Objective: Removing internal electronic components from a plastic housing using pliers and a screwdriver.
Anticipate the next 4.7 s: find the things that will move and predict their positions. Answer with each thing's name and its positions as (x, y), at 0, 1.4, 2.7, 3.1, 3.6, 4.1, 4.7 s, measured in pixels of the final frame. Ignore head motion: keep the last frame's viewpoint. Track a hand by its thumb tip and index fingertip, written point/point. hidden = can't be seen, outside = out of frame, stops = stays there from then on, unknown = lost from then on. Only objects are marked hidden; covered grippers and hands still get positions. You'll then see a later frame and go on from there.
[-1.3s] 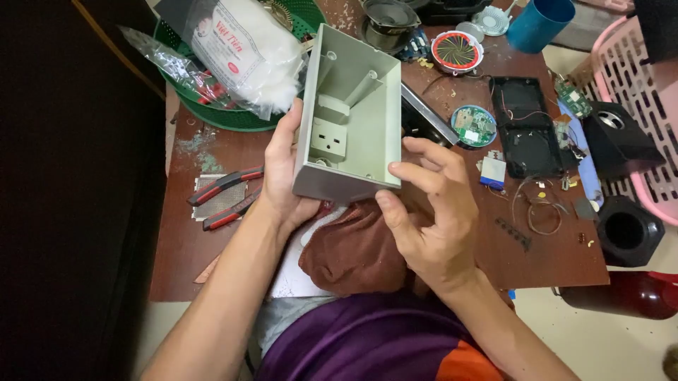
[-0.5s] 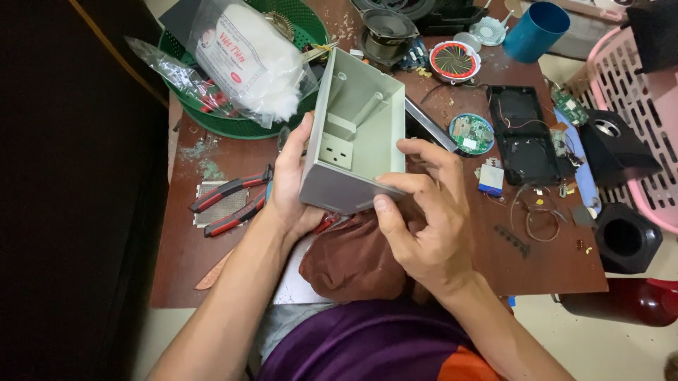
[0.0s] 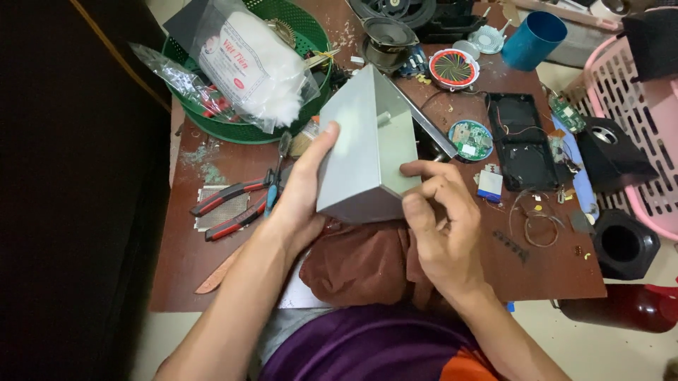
grey plastic speaker housing: (367, 146) (408, 164) (361, 151) (373, 143) (377, 145) (382, 139) (391, 143)
speaker front panel with driver: (426, 125) (408, 103) (425, 104) stops
left hand: (331, 121)/(351, 143) (364, 139)/(383, 146) (309, 135)/(345, 137) (330, 137)/(356, 141) (335, 136)/(359, 141) (340, 132)/(364, 144) (361, 133)/(348, 155)
right hand: (405, 195)/(403, 210) (441, 123)/(422, 127) (405, 188)/(406, 163) (401, 187)/(430, 167) (403, 191)/(431, 190) (411, 200)/(428, 171) (418, 178)/(427, 181)

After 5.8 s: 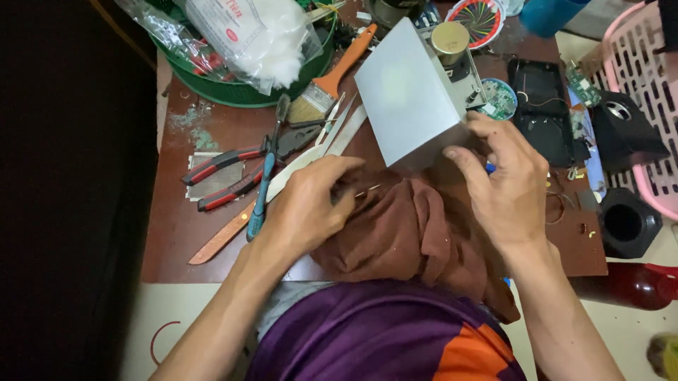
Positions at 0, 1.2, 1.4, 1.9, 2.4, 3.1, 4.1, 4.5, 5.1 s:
grey plastic speaker housing: (411, 97) (403, 94) (401, 93) (419, 64) (414, 97) (430, 97) (428, 102) stops
left hand: (349, 192)/(364, 162) (344, 121)/(360, 138) (342, 125)/(365, 141) (352, 128)/(391, 142) (371, 120)/(409, 120) (387, 123)/(409, 136) (338, 128)/(378, 160) (369, 143)/(382, 153) (368, 142)/(383, 153)
right hand: (444, 143)/(460, 129) (427, 156)/(448, 137) (426, 155)/(447, 133) (449, 143)/(452, 127) (450, 143)/(419, 131) (415, 158)/(500, 96) (364, 193)/(375, 205) (560, 153)/(565, 153) (412, 176)/(483, 123)

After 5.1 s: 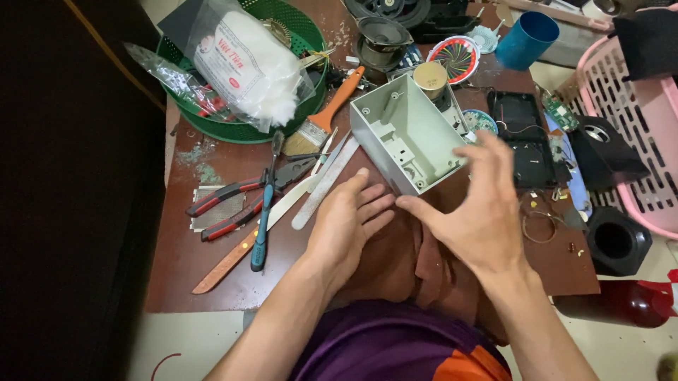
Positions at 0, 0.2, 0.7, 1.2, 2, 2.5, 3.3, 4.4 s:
grey plastic speaker housing: (411, 134) (404, 132) (380, 133) (378, 126) (399, 131) (396, 132) (391, 127) (392, 125)
red-handled screwdriver: hidden hidden hidden hidden (351, 225) (307, 203) (396, 180) (314, 190)
left hand: (359, 173)/(375, 182) (357, 170)/(378, 179) (355, 160)/(394, 163) (364, 170)/(400, 165) (349, 238)/(333, 233) (312, 204)/(315, 190) (412, 171)/(398, 175) (338, 164)/(332, 163)
right hand: (401, 201)/(461, 152) (403, 196)/(443, 168) (379, 205)/(444, 156) (379, 209)/(446, 159) (401, 196)/(469, 138) (401, 195)/(468, 129) (391, 190)/(456, 129) (388, 190)/(460, 129)

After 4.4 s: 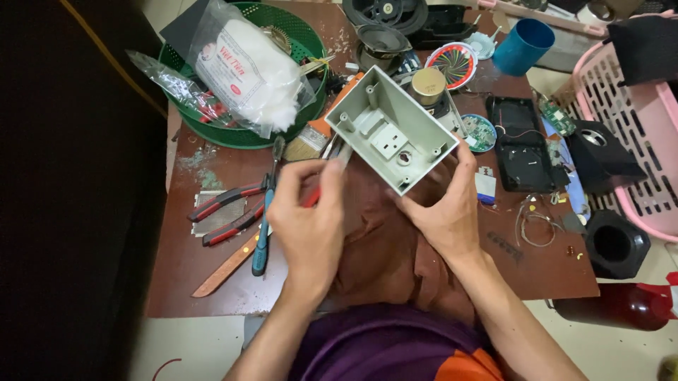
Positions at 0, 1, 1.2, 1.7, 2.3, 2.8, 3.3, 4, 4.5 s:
red-handled screwdriver: (316, 193) hidden hidden (349, 216) stops
blue and black toothbrush: (268, 205) (268, 205) (268, 205) (268, 205) (268, 205) (264, 177) (275, 169) (342, 162) (396, 192)
left hand: (338, 167)/(333, 166) (382, 201)/(354, 165) (404, 194)/(364, 144) (358, 214)/(353, 201) (329, 201)/(328, 191) (325, 197)/(321, 185) (274, 196)/(274, 178) (320, 182)/(329, 178) (377, 208)/(384, 214)
right hand: (387, 193)/(456, 135) (529, 156)/(531, 145) (481, 154)/(481, 137) (389, 173)/(424, 145) (398, 176)/(436, 138) (438, 157)/(442, 140) (390, 186)/(453, 138) (384, 186)/(443, 134) (378, 187)/(439, 140)

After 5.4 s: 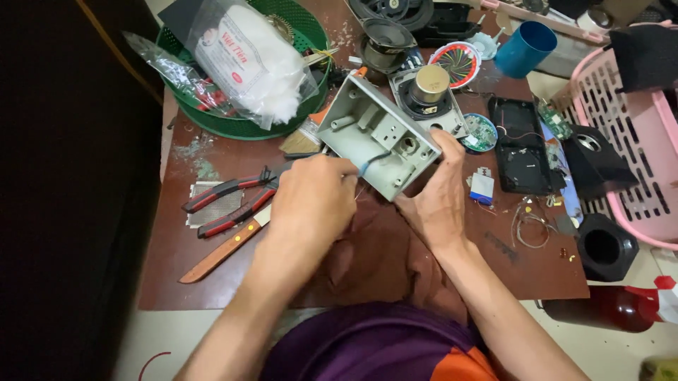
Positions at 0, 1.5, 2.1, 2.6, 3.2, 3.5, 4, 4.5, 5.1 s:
grey plastic speaker housing: (379, 135) (393, 126) (384, 124) (388, 128) (382, 133) (377, 143) (378, 130) (379, 133) (373, 133)
blue and black toothbrush: (362, 169) (346, 133) (388, 144) (368, 133) (358, 155) (351, 153) (391, 159) (400, 173) (393, 172)
left hand: (340, 180)/(356, 184) (333, 155)/(340, 154) (394, 190)/(388, 178) (362, 172)/(366, 161) (335, 171)/(343, 167) (333, 180)/(340, 176) (369, 178)/(381, 170) (380, 192)/(384, 196) (379, 190)/(386, 183)
right hand: (379, 178)/(434, 132) (385, 184)/(447, 133) (390, 180)/(438, 134) (384, 188)/(440, 129) (377, 180)/(438, 125) (381, 185)/(429, 131) (381, 186)/(437, 127) (376, 182)/(436, 123) (440, 157)/(426, 135)

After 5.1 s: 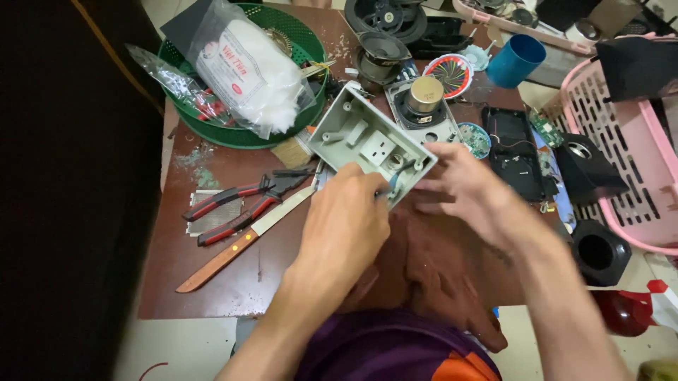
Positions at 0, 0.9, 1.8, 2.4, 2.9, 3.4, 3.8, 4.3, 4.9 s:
grey plastic speaker housing: (372, 145) (422, 125) (407, 124) (396, 130) (394, 132) (411, 130) (415, 127) (407, 125) (400, 117)
blue and black toothbrush: (392, 183) (406, 178) (394, 173) (383, 179) (384, 187) (391, 173) (410, 174) (422, 188) (411, 147)
left hand: (378, 200)/(386, 194) (391, 203)/(400, 203) (376, 203)/(378, 198) (364, 213)/(369, 208) (361, 204)/(371, 210) (377, 210)/(388, 203) (393, 195)/(420, 169) (406, 215)/(433, 192) (420, 171)/(414, 160)
right hand: (437, 168)/(423, 147) (409, 160)/(426, 147) (404, 165)/(425, 140) (372, 182)/(416, 140) (392, 179)/(410, 142) (448, 151)/(410, 139) (463, 143)/(396, 137) (438, 148)/(408, 173) (433, 142)/(396, 151)

